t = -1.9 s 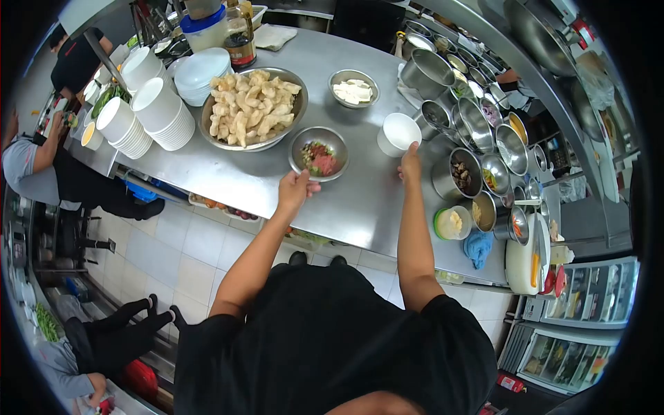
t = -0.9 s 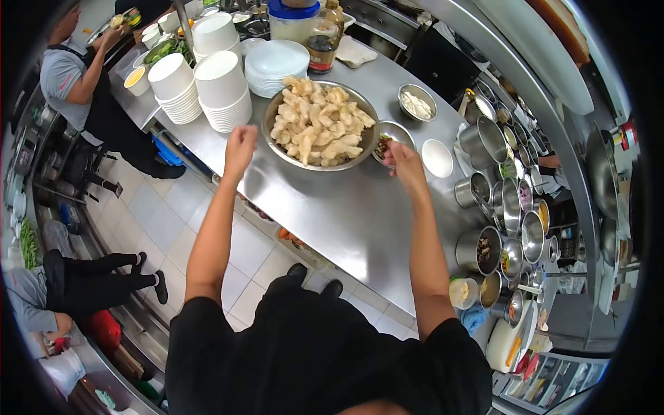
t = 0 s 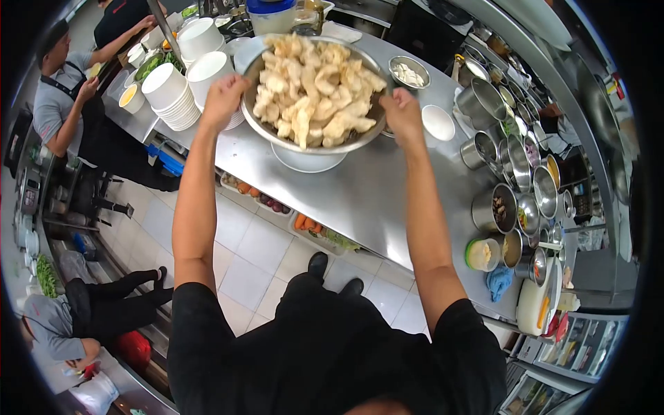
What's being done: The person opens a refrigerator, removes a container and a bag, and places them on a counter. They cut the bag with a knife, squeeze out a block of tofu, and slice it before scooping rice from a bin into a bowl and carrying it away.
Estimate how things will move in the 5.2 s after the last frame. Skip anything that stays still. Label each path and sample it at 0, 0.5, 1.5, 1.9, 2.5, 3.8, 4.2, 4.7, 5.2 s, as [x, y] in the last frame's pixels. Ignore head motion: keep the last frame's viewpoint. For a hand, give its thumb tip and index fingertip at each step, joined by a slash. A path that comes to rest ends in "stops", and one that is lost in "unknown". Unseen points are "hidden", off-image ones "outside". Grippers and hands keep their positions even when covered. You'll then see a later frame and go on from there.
large steel bowl of battered fried pieces: [315, 93] [480, 268] [489, 401] [512, 389] [543, 352] [540, 272] [533, 268] [524, 263] hidden
small steel bowl of pale food sticks: hidden hidden hidden hidden hidden [517, 271] [520, 284] [524, 284] [531, 275]
left hand: [249, 83]/[248, 92] [452, 227]/[447, 229] [505, 385]/[504, 384] [524, 374]/[523, 372] [551, 341]/[548, 339] [513, 274]/[511, 275] [510, 289]/[508, 289] [514, 291]/[513, 292] [526, 301]/[524, 303]
right hand: [384, 101]/[384, 104] [507, 297]/[502, 289] [472, 413]/[472, 410] [499, 401]/[498, 399] [533, 363]/[532, 362] [541, 278]/[541, 279] [532, 272]/[532, 272] [527, 265]/[523, 266] [543, 277]/[542, 277]

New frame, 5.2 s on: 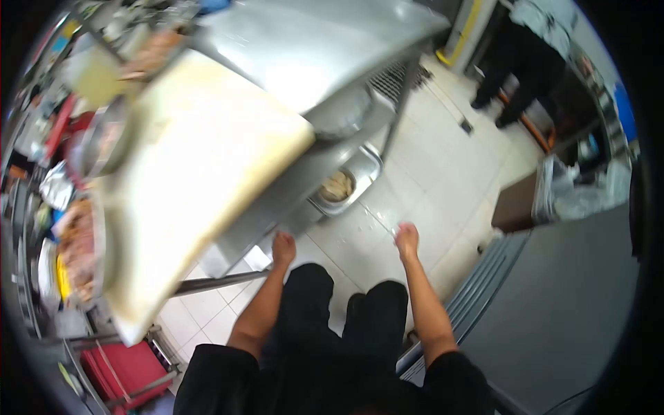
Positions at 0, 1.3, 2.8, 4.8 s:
white deep plate: hidden hidden [106, 38] [83, 405]
left hand: [291, 236]/[287, 238] [107, 283]/[104, 280] [79, 186]/[81, 190] [149, 327]/[159, 321]
right hand: [401, 228]/[400, 226] [42, 211]/[41, 214] [115, 37]/[118, 43] [97, 388]/[101, 389]

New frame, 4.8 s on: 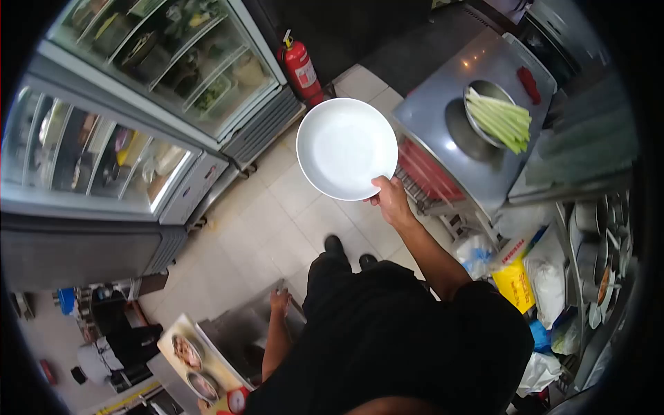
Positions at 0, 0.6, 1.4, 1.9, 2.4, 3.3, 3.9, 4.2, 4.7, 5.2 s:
white deep plate: [347, 148] [372, 33] outside outside [519, 4] [571, 44] [571, 44] [571, 44] hidden hidden
left hand: [286, 286]/[281, 288] [289, 94]/[291, 89] [358, 19]/[355, 17] outside outside [485, 4]/[485, 6] [512, 21]/[512, 24] [495, 8]/[499, 18] outside [412, 17]/[409, 28]
right hand: [376, 181]/[367, 183] [379, 76]/[375, 77] [439, 5]/[436, 6] outside [518, 8]/[517, 7] [556, 28]/[555, 29] [476, 27]/[474, 29] outside/[438, 7] outside [368, 3]/[373, 6]

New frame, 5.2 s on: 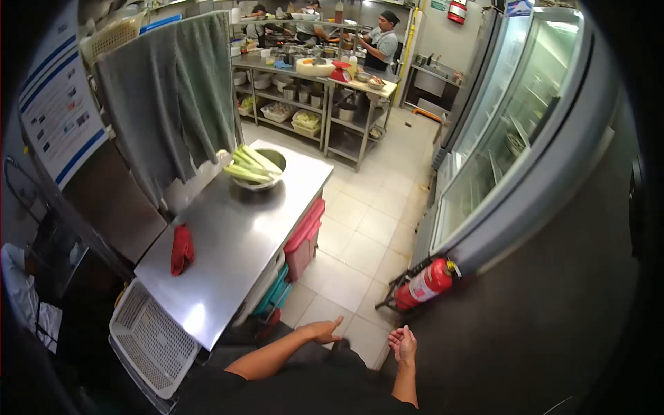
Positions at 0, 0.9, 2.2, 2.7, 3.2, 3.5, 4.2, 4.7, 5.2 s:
wide steel strainer bowl of rice: hidden hidden hidden [142, 89] [142, 89] [142, 89] [138, 101] [129, 88] [118, 93]
clear plastic bag: hidden hidden [139, 84] [139, 84] [139, 84] [139, 85] [132, 102] [129, 99] [112, 128]
left hand: [340, 339]/[340, 316] [392, 166]/[391, 168] [290, 101]/[289, 104] [238, 93]/[232, 90] [188, 66]/[184, 66] [155, 71]/[151, 73] [135, 99]/[135, 102] [129, 87]/[129, 91] [123, 94]/[122, 98]
right hand: [407, 326]/[399, 332] [381, 151]/[379, 158] [297, 101]/[297, 102] [249, 93]/[246, 95] [184, 67]/[181, 68] [154, 70]/[151, 71] [138, 88]/[136, 90] [136, 90]/[133, 92] [122, 116]/[117, 121]

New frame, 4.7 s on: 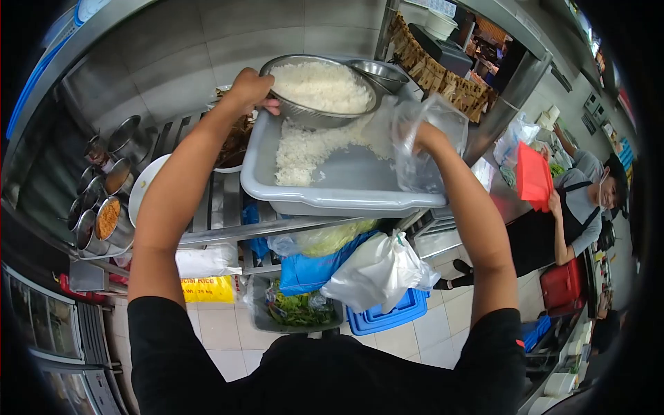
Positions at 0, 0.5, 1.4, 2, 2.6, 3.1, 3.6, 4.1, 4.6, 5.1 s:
wide steel strainer bowl of rice: [319, 90] [316, 63] [322, 70] [319, 83] [335, 115] [340, 122] [351, 114] [331, 117] [319, 120] [319, 120]
clear plastic bag: [427, 140] [365, 111] [405, 129] [403, 108] [388, 100] [393, 94] [384, 95] [393, 95] [403, 80] [434, 115]
small steel bowl: [380, 74] [380, 74] [380, 74] [378, 70] [328, 83] [339, 95] [339, 95] [339, 95] [339, 95] hidden
medium steel bowl: hidden hidden hidden hidden hidden [369, 71] [380, 70] [379, 70] [340, 55] [334, 93]
left hand: [273, 81]/[272, 89] [281, 78]/[281, 82] [284, 78]/[287, 85] [268, 74]/[267, 82] [292, 88]/[289, 95] [300, 114]/[303, 115] [315, 113]/[319, 115] [309, 111]/[314, 108] [323, 87]/[325, 97] [306, 88]/[316, 93]
right hand: [403, 136]/[400, 133] [333, 116]/[336, 109] [372, 138]/[376, 136] [382, 99]/[384, 92] [370, 90]/[364, 80] [376, 94]/[382, 83] [378, 108]/[379, 106] [379, 106]/[378, 99] [359, 63]/[364, 47] [404, 92]/[387, 81]

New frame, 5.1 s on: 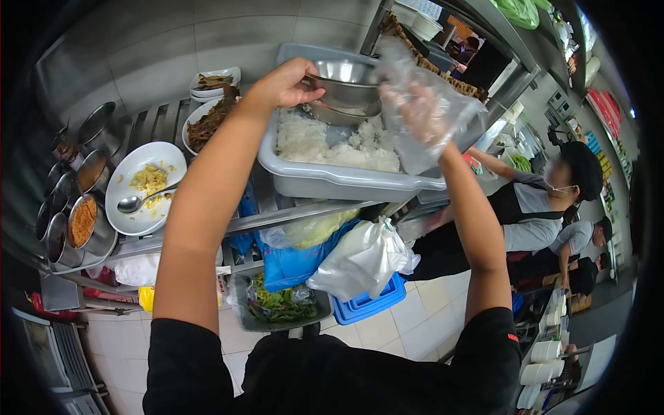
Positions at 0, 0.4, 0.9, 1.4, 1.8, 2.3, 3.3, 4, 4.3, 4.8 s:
clear plastic bag: [427, 109] [379, 139] [336, 157] [412, 119] [407, 102] [324, 128] [330, 158] [362, 96] [397, 86] [368, 161]
medium steel bowl: [344, 82] [316, 65] [312, 62] [315, 73] [320, 78] [307, 69] [314, 69] [314, 87] [325, 88] [325, 84]
left hand: [318, 75]/[324, 81] [299, 71]/[304, 72] [290, 57]/[278, 65] [301, 64]/[282, 63] [297, 65]/[288, 70] [285, 60]/[278, 66] [291, 54]/[276, 59] [308, 67]/[313, 75] [303, 68]/[304, 74] [305, 63]/[302, 67]
right hand: [413, 87]/[402, 76] [347, 151]/[347, 151] [312, 182]/[303, 182] [377, 94]/[358, 91] [385, 83]/[377, 87] [292, 147]/[293, 124] [317, 188]/[305, 176] [322, 74]/[328, 70] [383, 55]/[357, 61] [349, 186]/[337, 182]

